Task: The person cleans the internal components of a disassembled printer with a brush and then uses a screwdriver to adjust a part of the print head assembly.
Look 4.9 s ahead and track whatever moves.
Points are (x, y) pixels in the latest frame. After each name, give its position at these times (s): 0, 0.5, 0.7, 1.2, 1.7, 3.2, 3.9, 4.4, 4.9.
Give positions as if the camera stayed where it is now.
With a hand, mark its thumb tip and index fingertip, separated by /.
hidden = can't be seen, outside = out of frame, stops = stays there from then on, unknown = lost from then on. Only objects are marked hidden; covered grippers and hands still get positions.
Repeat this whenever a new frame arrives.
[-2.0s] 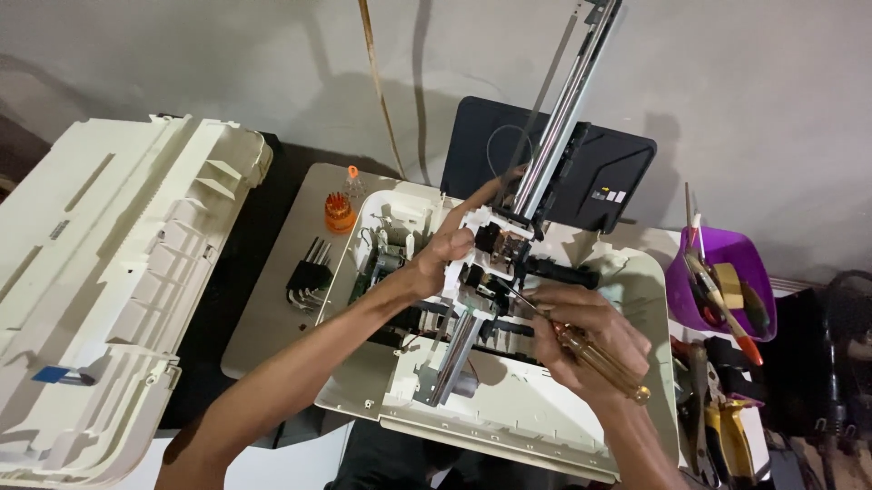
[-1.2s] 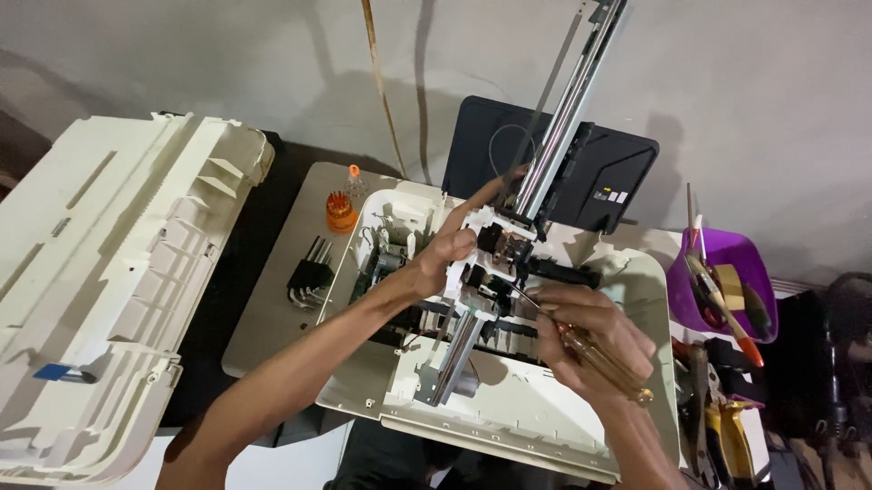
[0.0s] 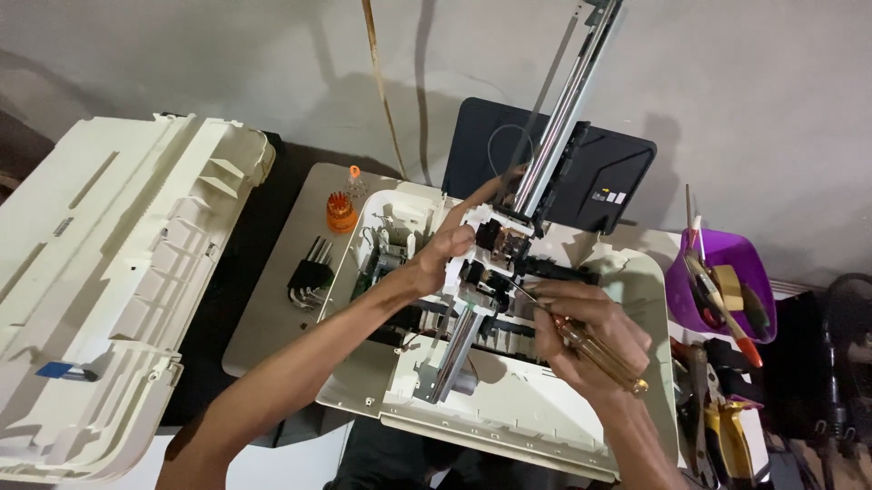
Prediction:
left hand: (457, 232)/(499, 178) (491, 244)/(510, 185) (488, 247)/(505, 188) (492, 243)/(510, 185) (493, 242)/(511, 184) (495, 241)/(516, 187) stops

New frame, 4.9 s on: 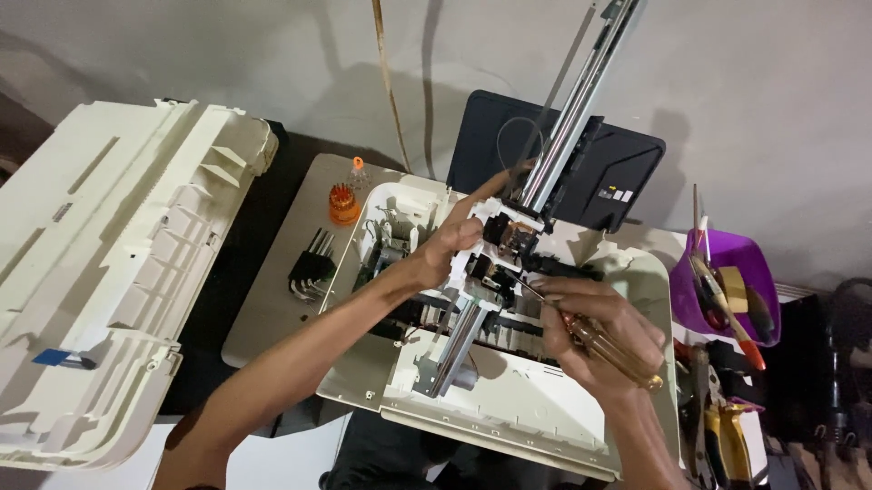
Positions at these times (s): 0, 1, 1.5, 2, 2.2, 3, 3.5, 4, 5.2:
left hand: (494, 237)/(518, 185) (494, 235)/(518, 186) (498, 234)/(514, 181) (485, 238)/(508, 176) (483, 239)/(508, 176) (424, 278)/(450, 226) (427, 287)/(455, 236) (426, 294)/(456, 243) (420, 292)/(452, 245)

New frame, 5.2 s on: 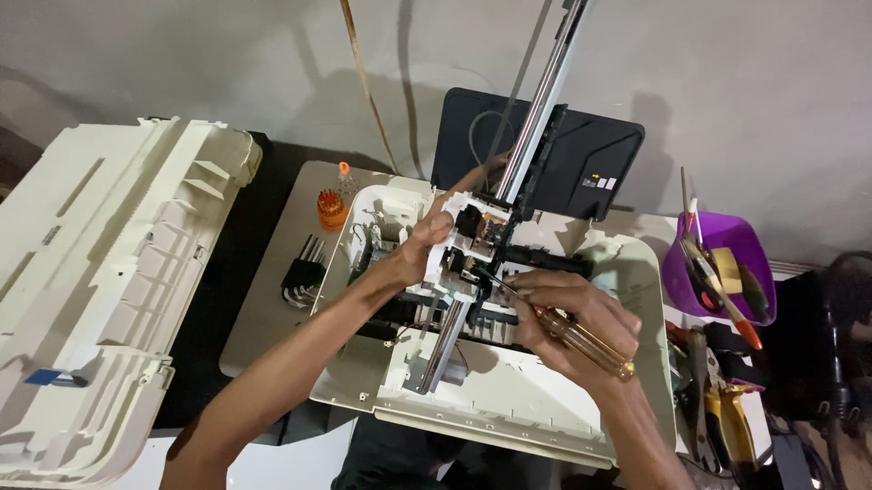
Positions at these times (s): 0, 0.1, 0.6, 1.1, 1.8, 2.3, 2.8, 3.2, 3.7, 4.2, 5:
printer carriage assembly with metal rail: (486, 225) (487, 225) (488, 225) (489, 225) (488, 225) (484, 225) (484, 225) (481, 225) (483, 225) (485, 222) (468, 230)
left hand: (408, 295)/(437, 246) (408, 294)/(438, 246) (403, 293)/(434, 245) (400, 289)/(432, 243) (396, 288)/(429, 244) (425, 243)/(470, 186) (440, 220)/(476, 171) (442, 224)/(476, 170) (441, 228)/(473, 170) (448, 231)/(475, 170) (401, 289)/(419, 231)

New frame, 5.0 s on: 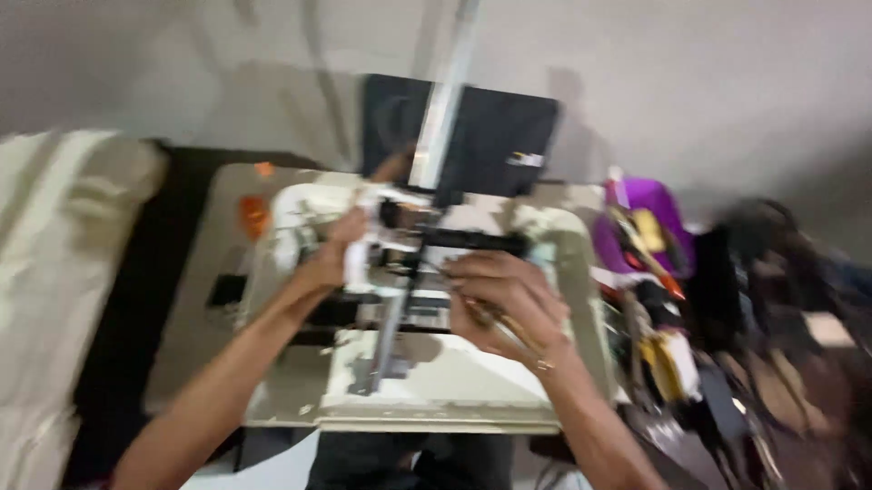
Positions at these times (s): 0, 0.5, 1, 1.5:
printer carriage assembly with metal rail: (411, 220) (418, 212) (422, 207) (426, 208)
screwdriver with clear amber handle: (490, 314) (543, 300) (638, 299) (693, 313)
left hand: (350, 289)/(362, 227) (371, 209)/(420, 187) (383, 210)/(451, 189) (388, 213)/(455, 194)
right hand: (452, 282)/(452, 286) (509, 280)/(525, 276) (641, 284)/(623, 301) (758, 315)/(724, 325)

